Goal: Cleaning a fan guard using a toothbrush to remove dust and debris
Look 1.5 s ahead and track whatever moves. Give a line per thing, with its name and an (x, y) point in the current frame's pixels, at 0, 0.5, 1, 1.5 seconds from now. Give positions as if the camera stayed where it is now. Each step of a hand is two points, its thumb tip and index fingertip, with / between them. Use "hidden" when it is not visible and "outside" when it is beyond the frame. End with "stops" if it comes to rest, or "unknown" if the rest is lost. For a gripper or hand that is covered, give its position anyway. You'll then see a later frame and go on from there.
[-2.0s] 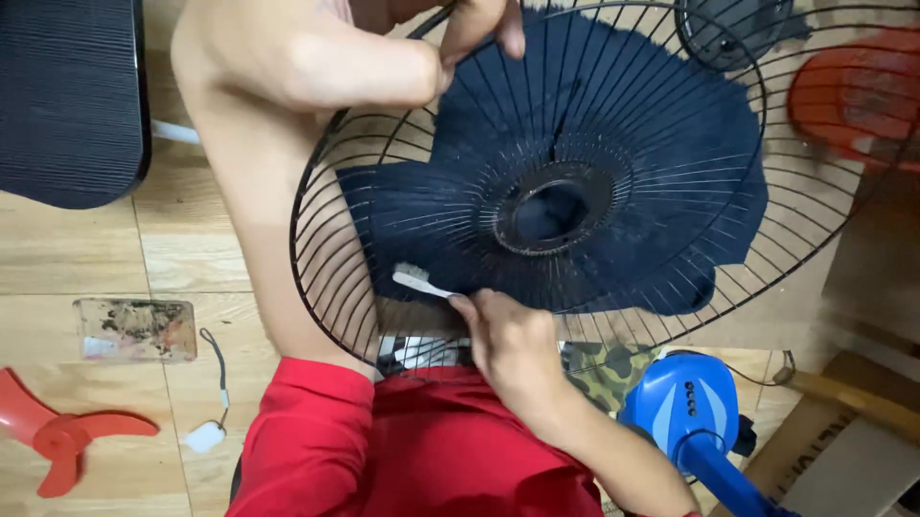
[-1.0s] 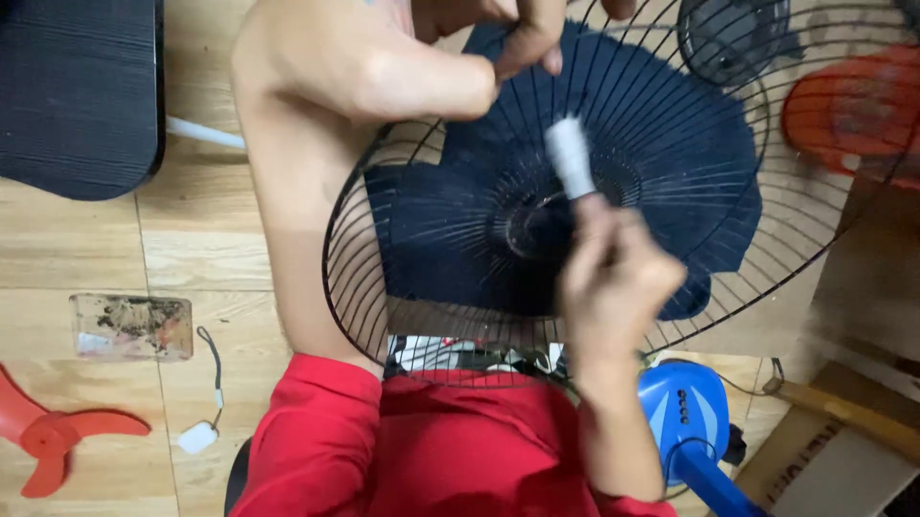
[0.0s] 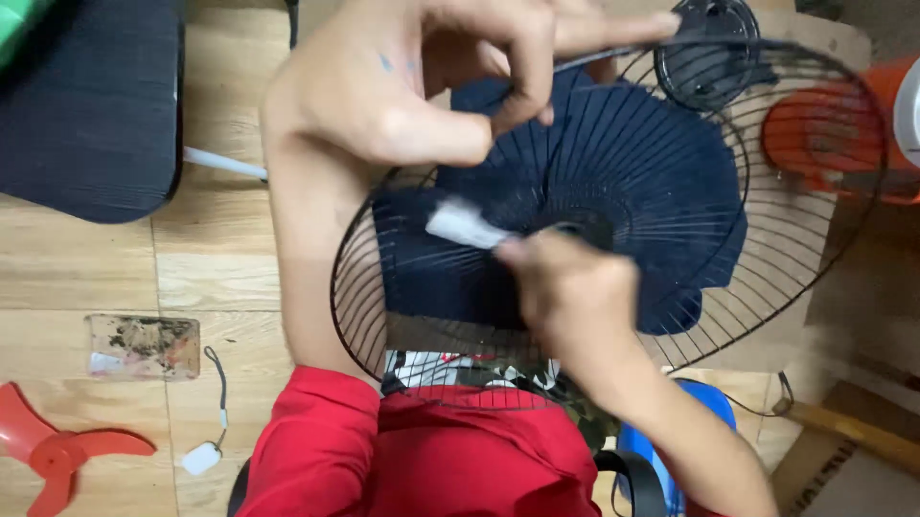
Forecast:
black wire fan guard: (582, 227) (536, 249) (553, 244) (522, 282)
white toothbrush: (489, 238) (515, 183) (464, 286) (512, 227)
left hand: (470, 148)/(490, 131) (508, 156)/(529, 145) (513, 146)/(534, 155) (529, 154)/(571, 141)
right hand: (522, 254)/(503, 253) (515, 200)/(567, 236) (481, 278)/(521, 287) (536, 245)/(571, 276)

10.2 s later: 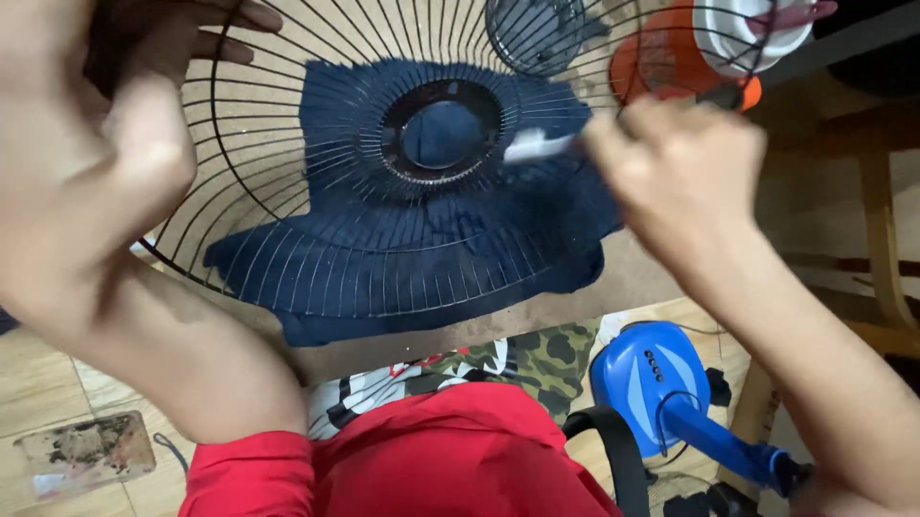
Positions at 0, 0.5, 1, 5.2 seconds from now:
white toothbrush: (555, 146) (565, 3) outside hidden
left hand: (168, 43)/outside (134, 35)/outside (123, 47)/outside outside
right hand: (640, 141)/(622, 135) (593, 67)/(566, 65) outside/(799, 32) unknown

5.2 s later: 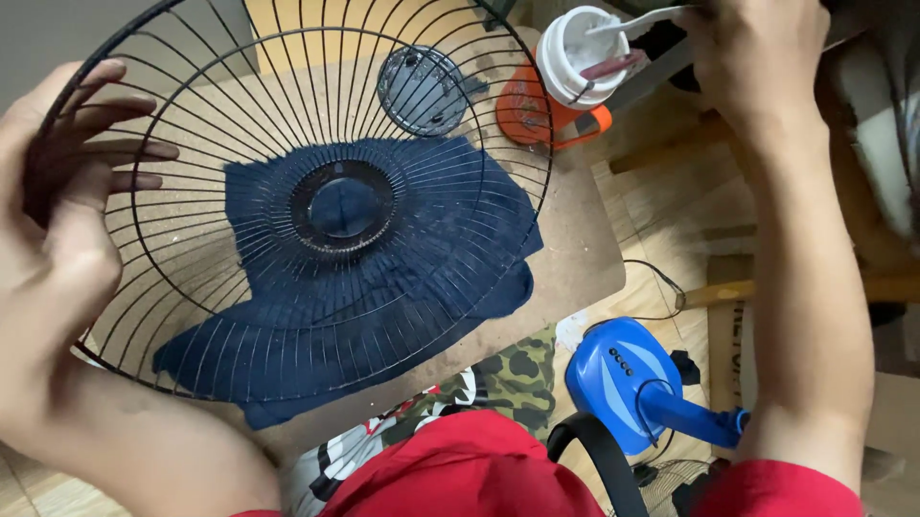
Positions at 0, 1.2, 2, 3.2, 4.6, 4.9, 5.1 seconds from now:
black wire fan guard: (339, 204) (342, 203) (343, 202) (323, 212) hidden (297, 213) (304, 218)
white toothbrush: hidden (634, 64) (642, 25) (648, 95) (402, 248) (382, 258) (375, 266)
left hand: (85, 147)/(89, 70) (85, 169)/(114, 66) (84, 167)/(108, 65) (78, 188)/(120, 103) unknown

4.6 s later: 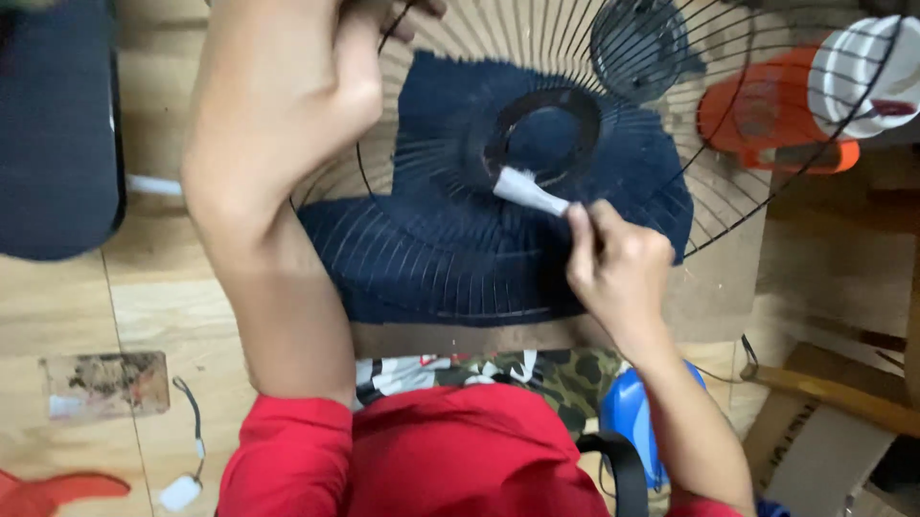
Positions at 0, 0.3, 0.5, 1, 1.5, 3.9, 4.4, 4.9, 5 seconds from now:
white toothbrush: (548, 203) (527, 204) (514, 210) (547, 196) (531, 226) (521, 207) (493, 212) (461, 229) (453, 233)
right hand: (559, 235)/(544, 230) (543, 225)/(559, 253) (534, 229)/(547, 256) (563, 230)/(564, 243) (561, 235)/(583, 253) (535, 233)/(536, 244) (510, 249)/(512, 255) (471, 246)/(478, 273) (483, 234)/(485, 260)

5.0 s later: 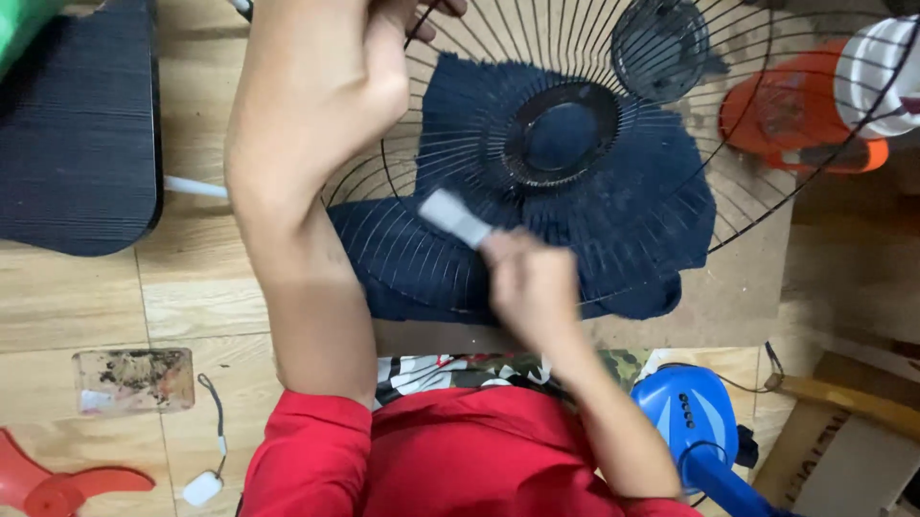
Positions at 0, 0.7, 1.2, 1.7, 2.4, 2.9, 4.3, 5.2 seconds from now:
white toothbrush: (474, 233) (479, 213) (494, 174) (503, 174) (484, 216) (456, 220) (484, 206) (455, 220)
left hand: (387, 11)/(424, 13) (401, 1)/(448, 4) outside outside outside outside outside outside
right hand: (505, 233)/(506, 259) (501, 222)/(499, 253) (491, 212)/(481, 238) (505, 222)/(496, 238) (498, 235)/(500, 250) (479, 232)/(483, 255) (488, 234)/(474, 248) (481, 242)/(470, 258)

